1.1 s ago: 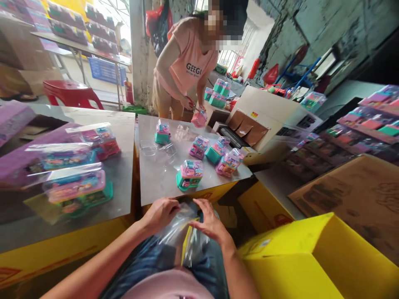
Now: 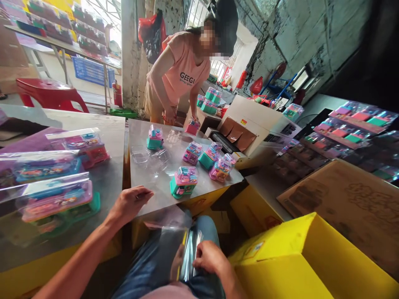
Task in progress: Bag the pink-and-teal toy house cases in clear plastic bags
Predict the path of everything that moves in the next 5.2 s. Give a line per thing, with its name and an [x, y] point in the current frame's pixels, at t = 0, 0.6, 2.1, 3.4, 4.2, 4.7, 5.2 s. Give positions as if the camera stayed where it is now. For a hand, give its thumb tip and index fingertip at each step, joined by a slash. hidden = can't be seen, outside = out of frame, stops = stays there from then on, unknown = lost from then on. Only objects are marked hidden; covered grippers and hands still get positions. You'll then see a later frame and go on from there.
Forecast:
pink-and-teal toy house case: [184, 183] [184, 183] [184, 183] [184, 183] [199, 168] [190, 178] [188, 178]
clear plastic bag: [163, 218] [159, 224] [176, 217] [164, 190] [168, 177] [169, 178] [164, 181]
left hand: [154, 196]/[152, 199] [159, 191]/[153, 197] [175, 195]/[173, 205] [159, 191]/[164, 169] [180, 188]/[177, 160] [178, 186]/[179, 173] [167, 172]/[175, 172]
right hand: [195, 265]/[199, 262] [174, 221]/[175, 216] [188, 211]/[195, 217] [188, 197]/[189, 193] [201, 175]/[207, 165] [194, 185]/[196, 171] [193, 185]/[195, 171]

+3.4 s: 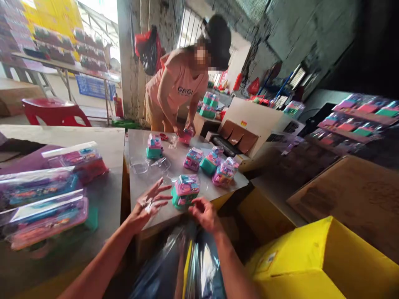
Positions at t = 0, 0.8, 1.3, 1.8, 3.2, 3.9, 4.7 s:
pink-and-teal toy house case: [185, 191] [200, 176] [192, 186] [190, 187] [195, 184] [197, 179] [195, 177]
clear plastic bag: [163, 203] [168, 188] [170, 188] [165, 192] [176, 186] [198, 180] [196, 177]
left hand: [157, 206]/[162, 181] [181, 200]/[177, 169] [179, 197]/[179, 183] [168, 182]/[176, 182] [155, 180]/[159, 181] [188, 173]/[190, 172] [189, 183]/[183, 174]
right hand: [189, 209]/[191, 205] [202, 184]/[209, 172] [195, 195]/[197, 180] [195, 195]/[196, 179] [197, 188]/[196, 176] [211, 193]/[208, 186] [208, 190]/[206, 183]

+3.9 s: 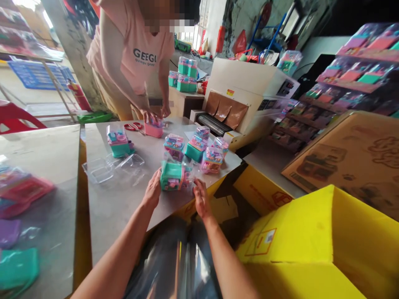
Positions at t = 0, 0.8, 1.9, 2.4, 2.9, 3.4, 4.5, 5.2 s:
left hand: [162, 170]/[167, 166] [164, 183]/[156, 172] [166, 187]/[165, 188] [161, 182]/[162, 181] [149, 178]/[149, 178] unknown
right hand: [195, 189]/[192, 180] [191, 185]/[190, 176] [178, 179]/[182, 184] [175, 181]/[179, 185] [187, 180]/[187, 181] [190, 172]/[189, 167] [193, 178]/[194, 169] [190, 176]/[181, 178]

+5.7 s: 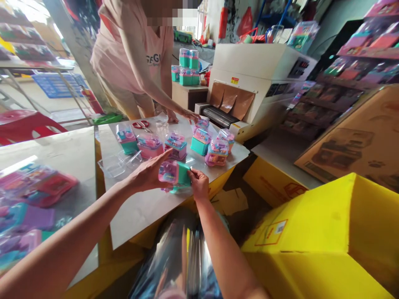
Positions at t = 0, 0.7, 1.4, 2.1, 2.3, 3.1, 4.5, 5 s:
pink-and-teal toy house case: [175, 176] [175, 178] [168, 175] [53, 193] [47, 183] stops
purple toy house case: [176, 146] [176, 146] [176, 146] [176, 146] [176, 146] [178, 159] [171, 172] [171, 172]
clear plastic bag: [176, 175] [176, 176] [168, 173] [52, 191] [46, 181] stops
clear plastic bag: hidden hidden hidden hidden hidden hidden [159, 226] [159, 216]
left hand: [172, 184]/[172, 149] [167, 182]/[169, 150] [169, 177]/[170, 161] [62, 184]/[45, 176] [58, 172]/[38, 166] [185, 239]/[187, 217] [157, 207]/[160, 204] [123, 216]/[139, 213]
right hand: [188, 170]/[188, 168] [181, 183]/[187, 161] [191, 181]/[194, 178] [184, 194]/[185, 194] [187, 191]/[188, 190] [177, 166]/[191, 147] [176, 206]/[189, 207] [187, 198]/[195, 197]

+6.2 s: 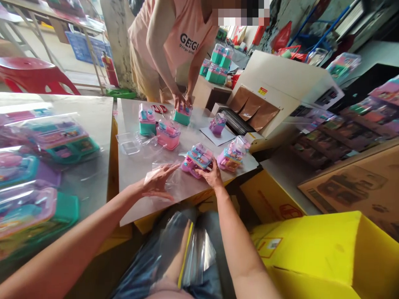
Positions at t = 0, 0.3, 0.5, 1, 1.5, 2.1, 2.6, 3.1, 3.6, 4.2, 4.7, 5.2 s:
purple toy house case: [198, 160] [197, 166] [197, 165] [190, 171] [187, 173] [184, 174] [176, 175] stops
clear plastic bag: [161, 180] [162, 183] [160, 184] [157, 180] [156, 179] [156, 181] [150, 177] [155, 176] [156, 178] [154, 177] [153, 176] [151, 176]
left hand: [173, 199]/[180, 165] [174, 199]/[179, 166] [174, 201]/[178, 166] [172, 198]/[174, 162] [171, 189]/[173, 160] [170, 197]/[173, 161] [163, 174]/[167, 168] [163, 178]/[172, 163] [158, 180]/[172, 162] unknown
right hand: [196, 170]/[207, 155] [201, 176]/[207, 158] [198, 179]/[207, 160] [194, 184]/[202, 167] [190, 182]/[199, 156] [190, 182]/[197, 157] [181, 176]/[180, 162] [181, 176]/[176, 161] [180, 177]/[174, 161] [181, 177]/[172, 163] stops

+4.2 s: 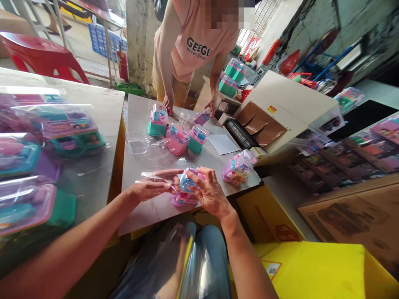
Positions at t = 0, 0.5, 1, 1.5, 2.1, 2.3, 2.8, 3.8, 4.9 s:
purple toy house case: [188, 188] [187, 187] [187, 187] [188, 188] [203, 179] [204, 178] [203, 181] [200, 176] [194, 173]
clear plastic bag: [166, 185] [164, 184] [163, 183] [164, 182] [203, 177] [204, 177] [204, 180] [202, 175] [197, 173]
right hand: [192, 188]/[186, 172] [192, 188]/[185, 174] [192, 187]/[185, 174] [193, 187]/[187, 175] [225, 194]/[222, 180] [227, 194]/[220, 179] [224, 189]/[221, 176] [216, 171]/[211, 167] [205, 195]/[209, 180]

